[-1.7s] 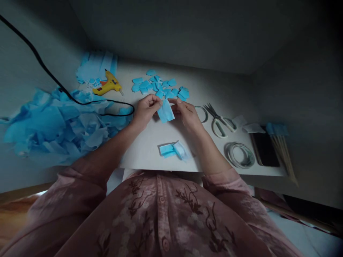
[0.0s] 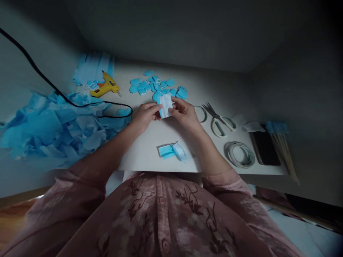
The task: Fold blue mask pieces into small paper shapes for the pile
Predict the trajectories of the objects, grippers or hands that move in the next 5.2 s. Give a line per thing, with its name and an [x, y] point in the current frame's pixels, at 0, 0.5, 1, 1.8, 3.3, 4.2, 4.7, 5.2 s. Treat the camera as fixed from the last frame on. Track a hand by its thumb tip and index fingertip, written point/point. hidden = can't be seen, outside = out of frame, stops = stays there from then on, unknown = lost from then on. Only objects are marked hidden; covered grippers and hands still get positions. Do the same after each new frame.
blue and white mask piece: [166, 106] [165, 103] [161, 100] [164, 100] [168, 102] [170, 105] [169, 106] [171, 114]
left hand: [164, 104]/[161, 109] [161, 102]/[158, 106] [159, 97]/[160, 103] [166, 104]/[161, 108] [170, 110]/[166, 112] [168, 105]/[165, 112] [170, 105]/[165, 113] [171, 113]/[166, 120]

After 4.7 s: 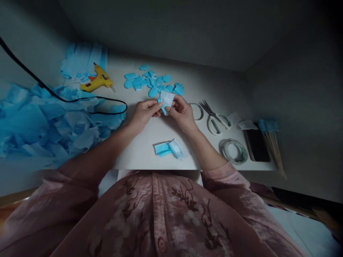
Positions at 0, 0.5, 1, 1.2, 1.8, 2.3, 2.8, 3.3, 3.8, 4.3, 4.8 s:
blue and white mask piece: [166, 102] [168, 111] [166, 113] [166, 113] [163, 111] [166, 108] [166, 108] [165, 110] [164, 110] [165, 112] [166, 110]
left hand: [167, 101]/[162, 109] [168, 110]/[163, 117] [167, 105]/[162, 115] [167, 104]/[163, 113] [164, 105]/[162, 107] [166, 100]/[163, 110] [168, 106]/[163, 109] [168, 108]/[161, 109] [169, 106]/[161, 109] [170, 110]/[162, 110] [167, 111]/[160, 112]
right hand: [164, 107]/[165, 97] [170, 103]/[168, 100] [168, 107]/[168, 108] [167, 108]/[166, 109] [169, 104]/[164, 99] [168, 105]/[170, 109] [168, 106]/[171, 110] [165, 109]/[169, 114] [163, 111]/[168, 112] [165, 112]/[172, 114] [176, 107]/[174, 106]

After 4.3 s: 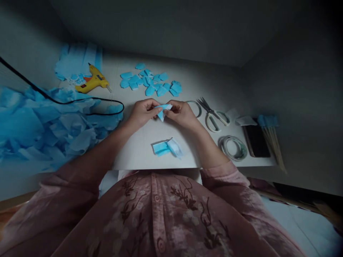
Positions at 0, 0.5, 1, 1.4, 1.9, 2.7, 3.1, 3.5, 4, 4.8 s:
blue and white mask piece: [162, 111] [163, 108] [163, 103] [172, 113] [165, 103] [163, 101] [163, 105] [165, 107] [163, 104] [160, 101]
thin white tape roll: [193, 109] [189, 108] [185, 107] [171, 100] [167, 97] [162, 88] [161, 95] [159, 99] [159, 100] [155, 90]
white-handled scissors: [211, 113] [211, 113] [211, 113] [211, 113] [211, 113] [191, 96] [179, 103] [172, 108] [173, 104] [178, 102]
left hand: [167, 109]/[159, 109] [164, 110]/[158, 111] [162, 105]/[157, 108] [172, 116]/[162, 115] [166, 105]/[157, 107] [159, 101]/[156, 101] [158, 106]/[157, 107] [158, 108]/[157, 109] [157, 106]/[158, 107] [154, 101]/[155, 102]
right hand: [163, 111]/[169, 113] [173, 106]/[171, 104] [188, 115]/[187, 116] [170, 114]/[169, 116] [213, 119]/[213, 114] [184, 98]/[183, 85] [172, 112]/[174, 94] [167, 117]/[168, 98] [169, 112]/[169, 97] [172, 111]/[175, 94]

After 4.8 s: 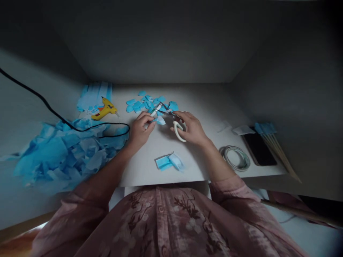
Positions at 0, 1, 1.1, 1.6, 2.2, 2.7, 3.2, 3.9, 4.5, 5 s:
blue and white mask piece: [159, 121] [167, 132] [167, 131] [161, 123] [162, 125] [162, 124] [163, 126] [169, 132] [164, 126] [161, 125]
thin white tape roll: [153, 114] [163, 119] [162, 119] [156, 115] [156, 118] [157, 117] [158, 117] [165, 122] [161, 118] [160, 115]
white-handled scissors: [175, 120] [181, 119] [180, 119] [180, 117] [170, 125] [170, 124] [192, 111] [180, 118] [185, 116] [174, 123]
left hand: [154, 122]/[154, 123] [160, 131]/[163, 132] [160, 131]/[163, 132] [156, 124]/[156, 125] [158, 125]/[159, 126] [157, 125]/[158, 126] [158, 126]/[159, 127] [162, 131]/[165, 132] [156, 127]/[160, 128] [155, 125]/[158, 125]
right hand: [170, 129]/[171, 114] [169, 125]/[173, 115] [169, 125]/[172, 116] [171, 125]/[175, 113] [165, 130]/[167, 120] [166, 128]/[168, 120] [180, 117]/[181, 112] [168, 126]/[173, 115] [175, 123]/[179, 111] [167, 131]/[170, 117]

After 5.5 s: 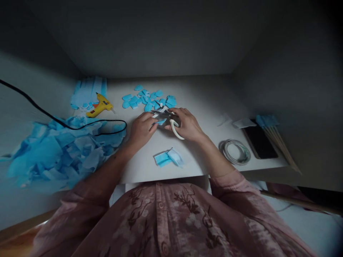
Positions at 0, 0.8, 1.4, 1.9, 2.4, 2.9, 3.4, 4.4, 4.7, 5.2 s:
blue and white mask piece: [161, 122] [157, 118] [159, 119] [163, 122] [163, 123] [162, 122] [156, 116] [166, 126] [166, 127] [163, 122]
thin white tape roll: [158, 114] [154, 108] [155, 110] [159, 114] [160, 115] [157, 114] [151, 109] [160, 114] stops
white-handled scissors: [170, 120] [174, 116] [174, 116] [169, 121] [168, 121] [175, 116] [172, 116] [179, 113] [176, 115] [183, 108]
left hand: [154, 123]/[157, 123] [151, 119]/[154, 120] [152, 120]/[155, 120] [155, 123]/[159, 124] [155, 123]/[159, 124] [155, 123]/[159, 123] [149, 118]/[153, 118] [160, 125]/[160, 130] [161, 126]/[161, 129] [156, 123]/[159, 125]
right hand: [163, 127]/[167, 112] [165, 124]/[169, 108] [165, 123]/[170, 106] [161, 128]/[166, 108] [160, 128]/[165, 111] [165, 122]/[167, 114] [164, 125]/[168, 108] [167, 121]/[170, 109] [168, 120]/[168, 111] [172, 117]/[173, 107]

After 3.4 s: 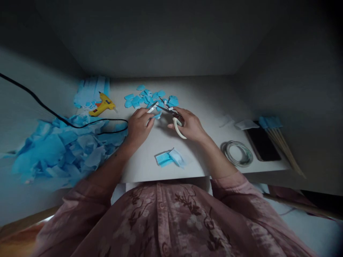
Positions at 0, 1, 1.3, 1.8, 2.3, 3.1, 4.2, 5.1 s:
blue and white mask piece: [158, 116] [168, 126] [168, 127] [165, 122] [158, 115] [159, 118] stops
thin white tape roll: [153, 109] [162, 114] [162, 116] [162, 115] [155, 106] [156, 109] stops
white-handled scissors: [174, 116] [181, 113] [179, 115] [186, 109] [177, 114] [172, 119] [173, 121] [172, 122]
left hand: [151, 118]/[155, 118] [162, 125]/[162, 130] [163, 126]/[163, 129] [158, 123]/[161, 125] [151, 116]/[154, 117] [154, 118]/[156, 120] stops
right hand: [166, 125]/[170, 108] [169, 121]/[172, 109] [170, 120]/[170, 111] [174, 117]/[175, 107] [169, 121]/[174, 107] [165, 124]/[167, 113] [169, 128]/[162, 122] [169, 129]/[163, 124]

